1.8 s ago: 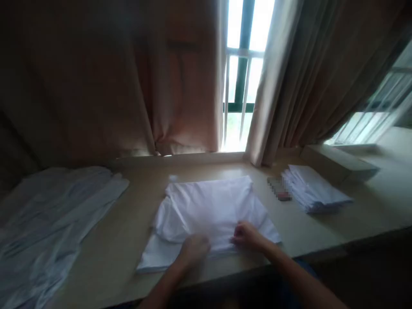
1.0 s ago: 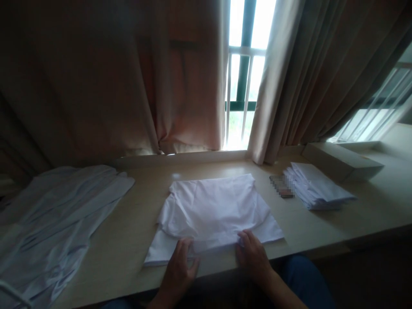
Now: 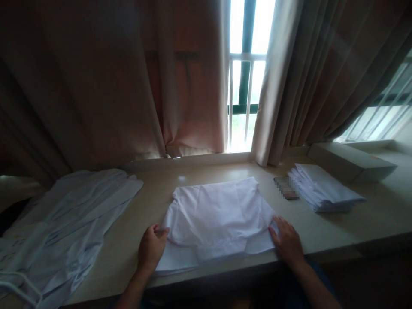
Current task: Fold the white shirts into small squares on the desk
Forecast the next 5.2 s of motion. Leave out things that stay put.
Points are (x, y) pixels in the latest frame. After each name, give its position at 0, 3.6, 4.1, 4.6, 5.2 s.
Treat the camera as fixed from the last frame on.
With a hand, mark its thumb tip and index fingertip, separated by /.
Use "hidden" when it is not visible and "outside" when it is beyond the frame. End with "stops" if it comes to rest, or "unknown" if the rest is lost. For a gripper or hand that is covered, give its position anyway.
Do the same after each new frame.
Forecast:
white shirt: (218, 221) (249, 214) (257, 213) (253, 215) (241, 226)
left hand: (169, 227)/(160, 224) (238, 251)/(232, 231) (239, 253)/(243, 231) unknown
right hand: (272, 227)/(274, 216) (244, 182)/(244, 181) (258, 184)/(257, 186) (266, 203)/(263, 201) (252, 204)/(248, 202)

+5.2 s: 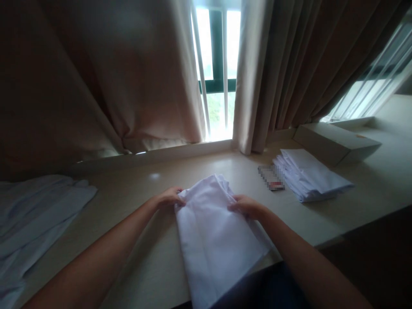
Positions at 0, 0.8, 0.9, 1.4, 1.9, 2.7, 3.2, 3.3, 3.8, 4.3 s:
white shirt: (218, 236) (218, 234) (220, 232) (223, 233) (236, 234) (243, 232) (240, 234) (233, 235) (189, 246) (192, 246)
left hand: (189, 201)/(188, 193) (219, 179)/(216, 179) (219, 176)/(217, 177) (223, 183)/(221, 183) (235, 182)/(232, 181) (236, 177)/(231, 173) (206, 197)/(204, 193) (201, 196)/(198, 191) (159, 216)/(156, 210) (161, 247)/(159, 228)
right hand: (230, 209)/(226, 205) (241, 220)/(239, 222) (245, 214)/(241, 217) (247, 218)/(244, 222) (259, 217)/(258, 220) (269, 221)/(267, 226) (265, 224)/(259, 226) (259, 226)/(254, 227) (219, 243)/(224, 253) (201, 197)/(208, 197)

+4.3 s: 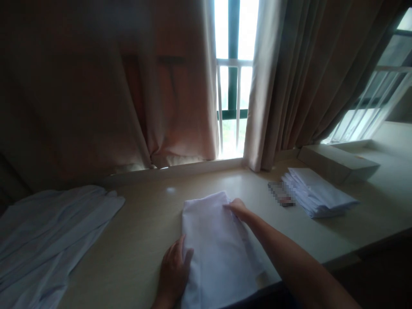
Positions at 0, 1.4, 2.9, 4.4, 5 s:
white shirt: (216, 251) (222, 251) (222, 243) (229, 248) (228, 246)
left hand: (190, 250)/(187, 234) (197, 257)/(192, 236) (201, 259)/(195, 236) outside/(219, 274) outside/(223, 275)
right hand: (223, 207)/(228, 208) (209, 199)/(208, 200) (254, 240)/(257, 247) (242, 209)/(244, 214) (227, 216)/(231, 200)

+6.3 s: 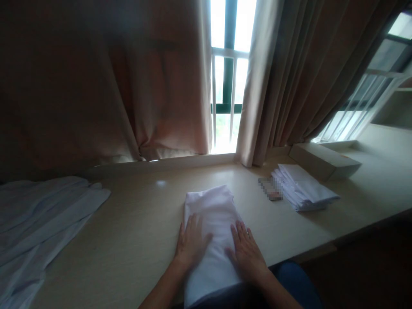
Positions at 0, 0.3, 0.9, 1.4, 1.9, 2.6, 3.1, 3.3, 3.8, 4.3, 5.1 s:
white shirt: (215, 242) (215, 242) (213, 238) (218, 238) (217, 240) (218, 242) (219, 236) (219, 235) (217, 231) (215, 228) hidden
left hand: (210, 232)/(202, 216) (211, 226)/(203, 212) (206, 206)/(200, 195) (213, 201)/(211, 192) (210, 201)/(204, 192) unknown

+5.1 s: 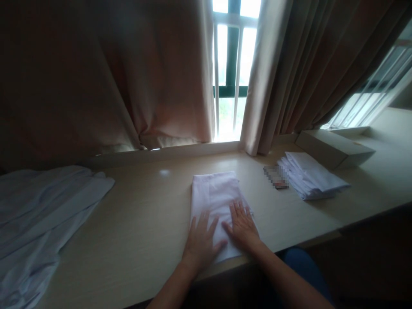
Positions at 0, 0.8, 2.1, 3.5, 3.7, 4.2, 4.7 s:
white shirt: hidden (220, 223) (219, 235) (219, 236) (220, 235) (218, 235) (216, 234)

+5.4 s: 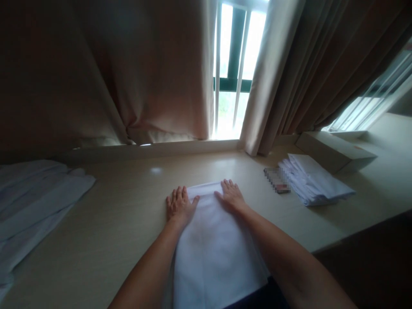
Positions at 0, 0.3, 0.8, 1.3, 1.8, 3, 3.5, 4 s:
white shirt: (214, 245) (212, 244) (214, 244) (215, 241) (216, 242) (214, 244) (214, 261) (215, 264)
left hand: (197, 196)/(185, 187) (198, 194)/(186, 185) (198, 194)/(186, 185) (198, 194)/(187, 184) (204, 256)/(201, 229) (203, 258)/(203, 234) (201, 284)/(203, 256) outside/(184, 293)

